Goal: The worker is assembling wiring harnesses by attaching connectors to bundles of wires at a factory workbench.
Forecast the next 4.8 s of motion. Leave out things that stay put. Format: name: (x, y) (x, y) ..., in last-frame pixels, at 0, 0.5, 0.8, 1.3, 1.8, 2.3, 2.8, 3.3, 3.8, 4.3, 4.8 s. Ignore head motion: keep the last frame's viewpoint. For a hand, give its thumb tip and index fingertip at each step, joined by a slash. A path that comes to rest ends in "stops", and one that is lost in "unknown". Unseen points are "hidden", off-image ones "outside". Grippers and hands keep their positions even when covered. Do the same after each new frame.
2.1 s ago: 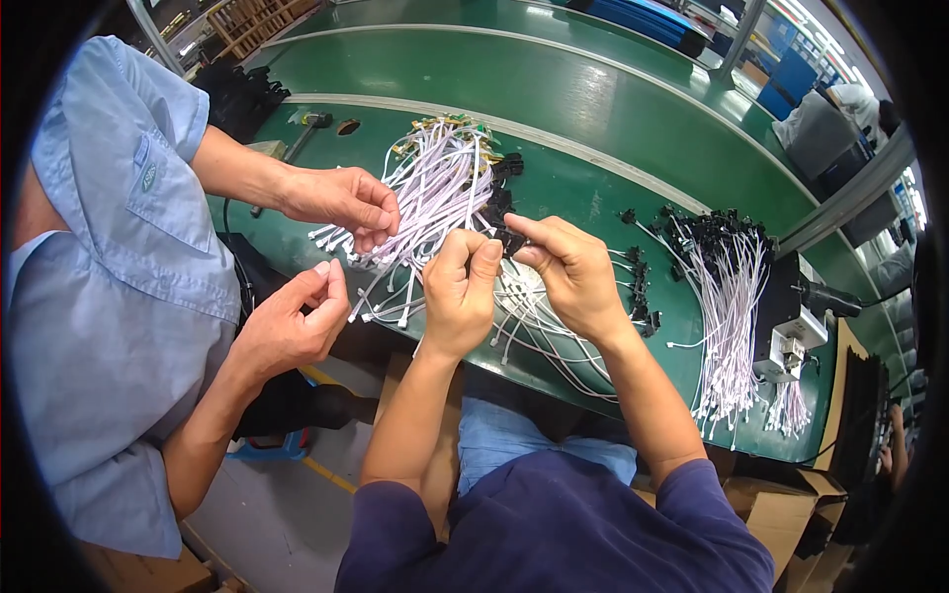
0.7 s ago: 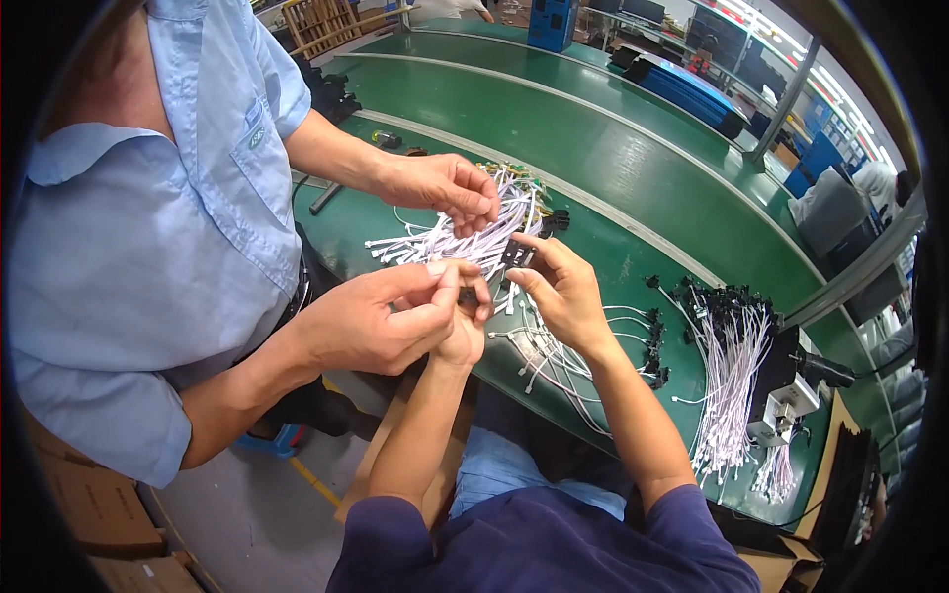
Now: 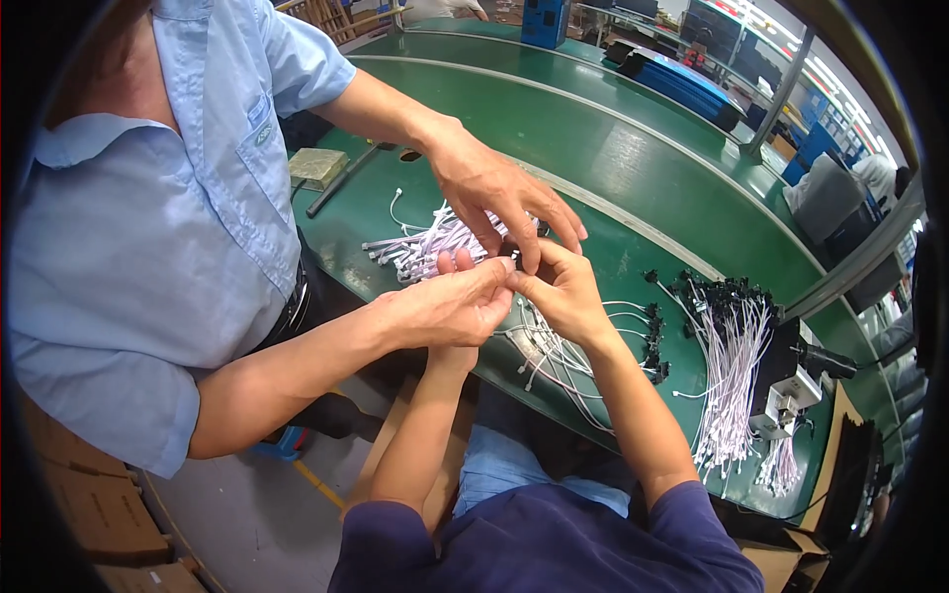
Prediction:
white wire with black connector: (519, 299) (512, 328) (404, 308) stops
small black connector housing: hidden hidden (540, 393) (569, 415) (596, 435) (620, 452) (635, 446) (635, 443) (631, 413) (627, 384) (632, 395)
white wire with black terminal: hidden hidden (586, 386) (586, 386) (586, 386) (586, 386) (586, 386) (586, 386) (586, 386) (624, 392) (607, 396)
left hand: (455, 278)/(483, 265) (488, 327)/(484, 317) (532, 390)/(514, 343) (479, 448)/(482, 446) (585, 463)/(577, 442) (612, 448)/(613, 413) (615, 449)/(628, 411) (623, 456)/(652, 414) (613, 409)/(629, 392) (624, 396)/(629, 354) (623, 404)/(638, 366)
right hand: (506, 273)/(505, 252) (519, 284)/(513, 245) (555, 406)/(552, 376) (571, 465)/(572, 451) (584, 484)/(585, 469) (612, 458)/(633, 436) (638, 451)/(643, 442) (640, 440)/(617, 450) (697, 405)/(699, 400) (650, 394)/(653, 384) (651, 418)/(654, 410)

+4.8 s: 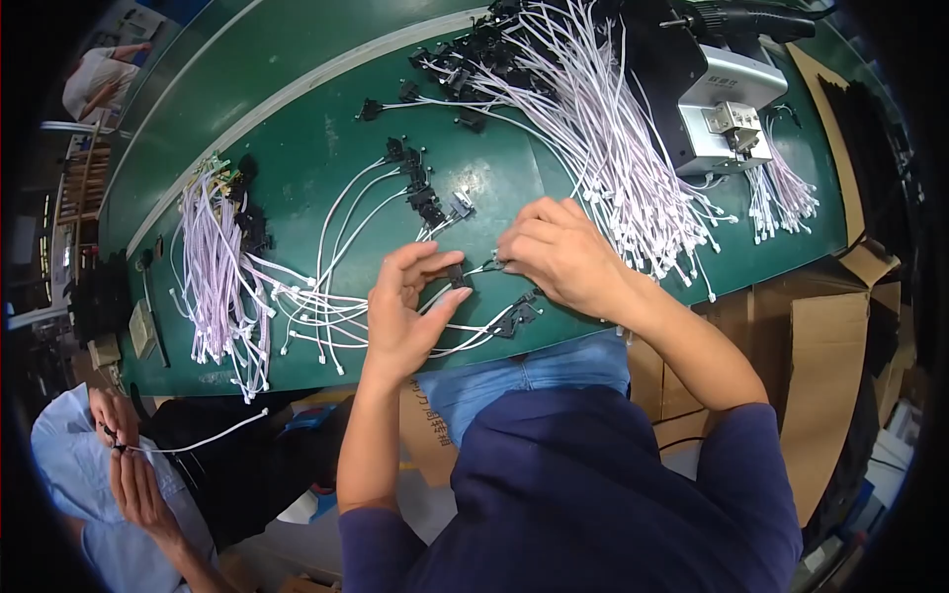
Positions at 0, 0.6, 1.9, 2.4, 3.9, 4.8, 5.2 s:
small black connector housing: (457, 276) (470, 270) (485, 254) hidden hidden hidden hidden
white wire with black terminal: (430, 299) (430, 299) (394, 312) hidden hidden hidden hidden
left hand: (458, 292)/(429, 240) (467, 290)/(428, 232) (492, 270)/(489, 196) (537, 262)/(517, 200) (533, 262)/(518, 195) (549, 245)/(531, 179) (540, 240)/(528, 178)
right hand: (518, 271)/(511, 260) (536, 282)/(509, 266) (501, 258)/(524, 259) (554, 260)/(566, 257) (540, 228)/(555, 226) (539, 206)/(547, 203) (541, 202)/(561, 224)

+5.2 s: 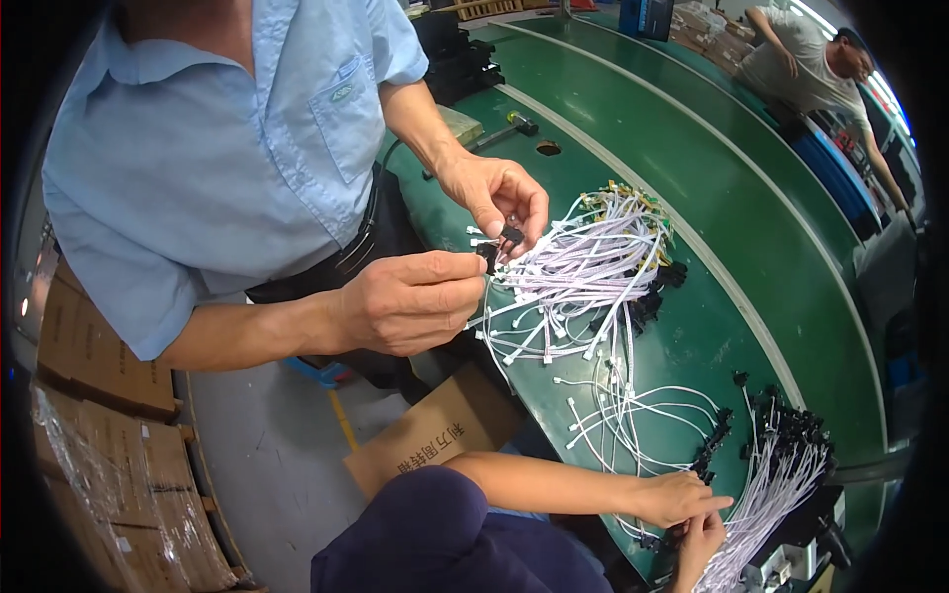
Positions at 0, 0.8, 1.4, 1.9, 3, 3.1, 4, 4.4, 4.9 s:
white wire with black terminal: hidden hidden hidden hidden (627, 439) (634, 445) (639, 471) stops
left hand: (686, 519)/(726, 498) (681, 522)/(724, 500) (682, 522)/(723, 501) (682, 520)/(724, 499) (682, 490)/(720, 443) (689, 488)/(730, 435) (629, 517)/(644, 516) (640, 475)/(653, 470) (631, 303)/(627, 294)

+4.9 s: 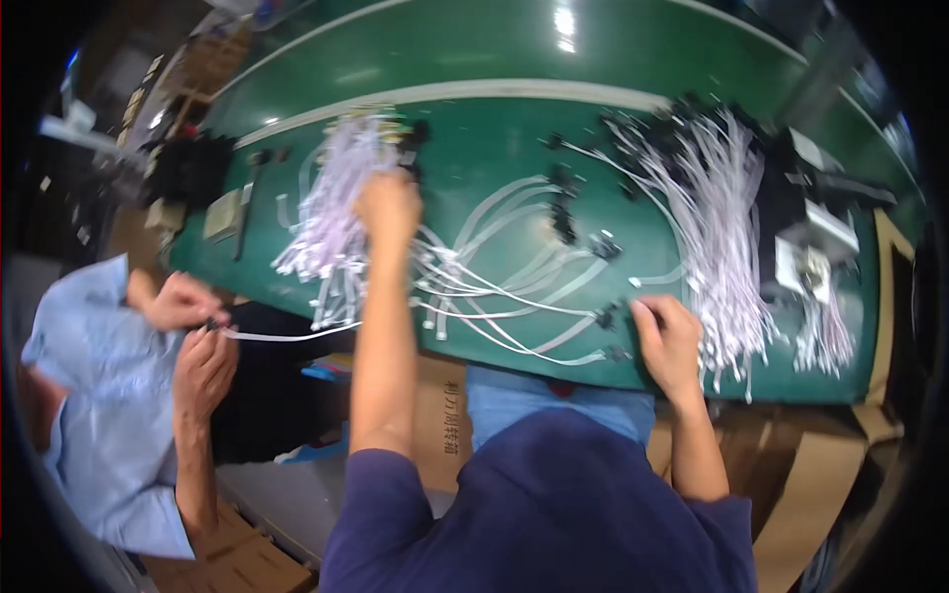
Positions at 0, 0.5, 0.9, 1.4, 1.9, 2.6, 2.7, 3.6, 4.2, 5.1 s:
small black connector housing: hidden hidden (534, 273) (558, 334) (530, 344) (540, 325) (540, 324) (555, 285) (559, 296) (582, 303)
white wire with black terminal: (512, 314) (512, 314) (512, 314) (512, 314) (512, 314) (526, 301) (528, 299) (529, 309) (526, 299) (541, 294)
left hand: (410, 187)/(403, 185) (416, 185)/(409, 181) (527, 279)/(526, 270) (550, 347)/(547, 330) (535, 359)/(539, 336) (545, 345)/(539, 294) (544, 340)/(544, 302) (556, 302)/(564, 247) (562, 313)/(564, 259) (582, 315)/(589, 264)
right hand: (636, 305)/(641, 305) (655, 296)/(655, 293) (581, 304)/(581, 287) (580, 341)/(580, 315) (624, 332)/(632, 314) (622, 319)/(621, 304) (629, 308)/(626, 287) (623, 328)/(628, 315) (604, 316)/(606, 299) (611, 326)/(609, 314)

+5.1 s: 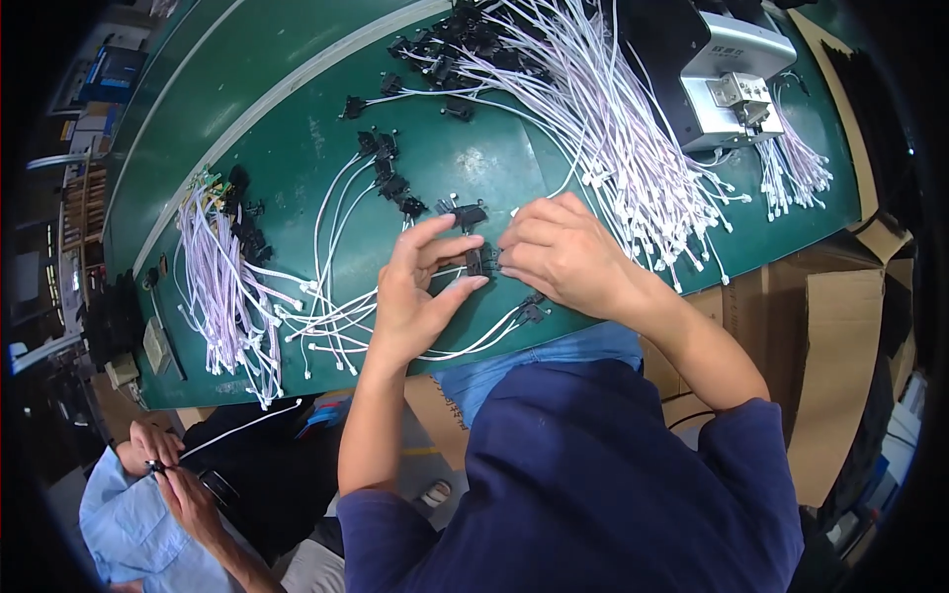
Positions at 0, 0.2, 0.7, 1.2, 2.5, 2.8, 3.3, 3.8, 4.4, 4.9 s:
small black connector housing: (474, 262) (479, 262) (484, 265) (481, 257) hidden hidden hidden (448, 195) stops
white wire with black terminal: (423, 279) (426, 274) (432, 276) (417, 279) hidden hidden (405, 277) (394, 267) (394, 267) hidden
small black connector housing: hidden hidden hidden hidden hidden hidden hidden hidden (370, 258) (439, 294)
left hand: (477, 280)/(453, 221) (478, 279)/(444, 213) (477, 283)/(441, 207) (481, 277)/(454, 192) (578, 230)/(548, 151) (589, 237)/(569, 156) (514, 238)/(481, 167) (275, 253)/(270, 243) (364, 269)/(353, 257) (459, 304)/(450, 276)
right hand: (518, 273)/(508, 262) (521, 277)/(507, 263) (527, 283)/(509, 263) (523, 281)/(501, 259) (574, 232)/(568, 224) (603, 210)/(595, 205) (515, 222)/(537, 230) (531, 224)/(535, 205) (541, 276)/(538, 265) (532, 261)/(522, 242)

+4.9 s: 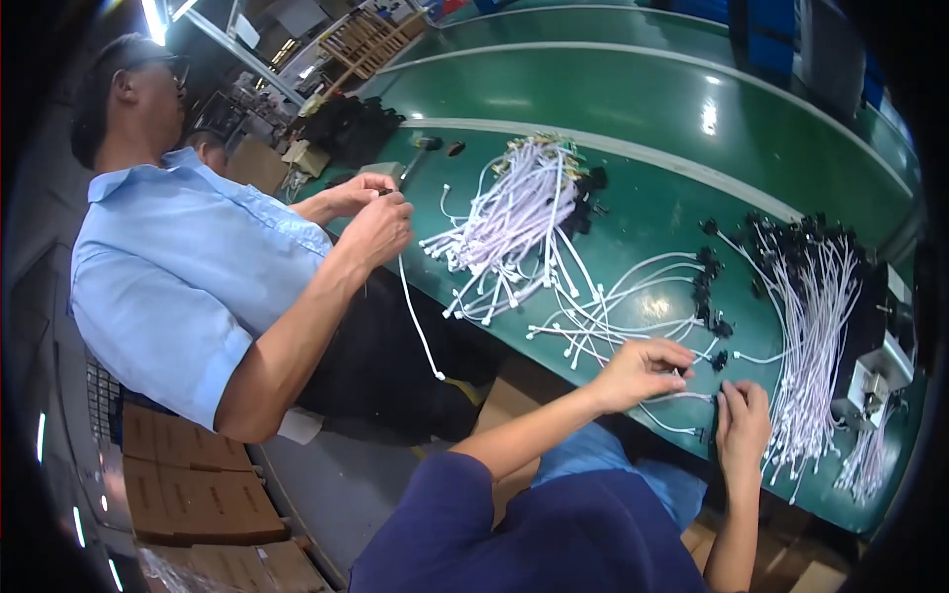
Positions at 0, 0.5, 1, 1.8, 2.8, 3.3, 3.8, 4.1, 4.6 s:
small black connector housing: (675, 369) (682, 370) (690, 371) (689, 356) (695, 390) (705, 396) (705, 394) (714, 384) hidden
white wire with black terminal: (630, 394) (623, 364) (629, 378) (635, 384) (616, 379) (622, 381) (627, 375) (633, 368) (640, 377)
left hand: (679, 385)/(691, 365) (677, 389)/(695, 348) (696, 388)/(702, 377) (680, 376)/(685, 299) (686, 404)/(704, 378) (688, 410)/(712, 384) (689, 404)/(714, 348) (696, 396)/(733, 342) (712, 404)/(749, 363)
right hand: (726, 399)/(731, 384) (722, 401)/(733, 369) (725, 410)/(737, 382) (714, 405)/(734, 371) (712, 413)/(718, 398) (715, 422)/(718, 403) (714, 427)/(716, 403) (717, 421)/(718, 396) (725, 403)/(733, 407)

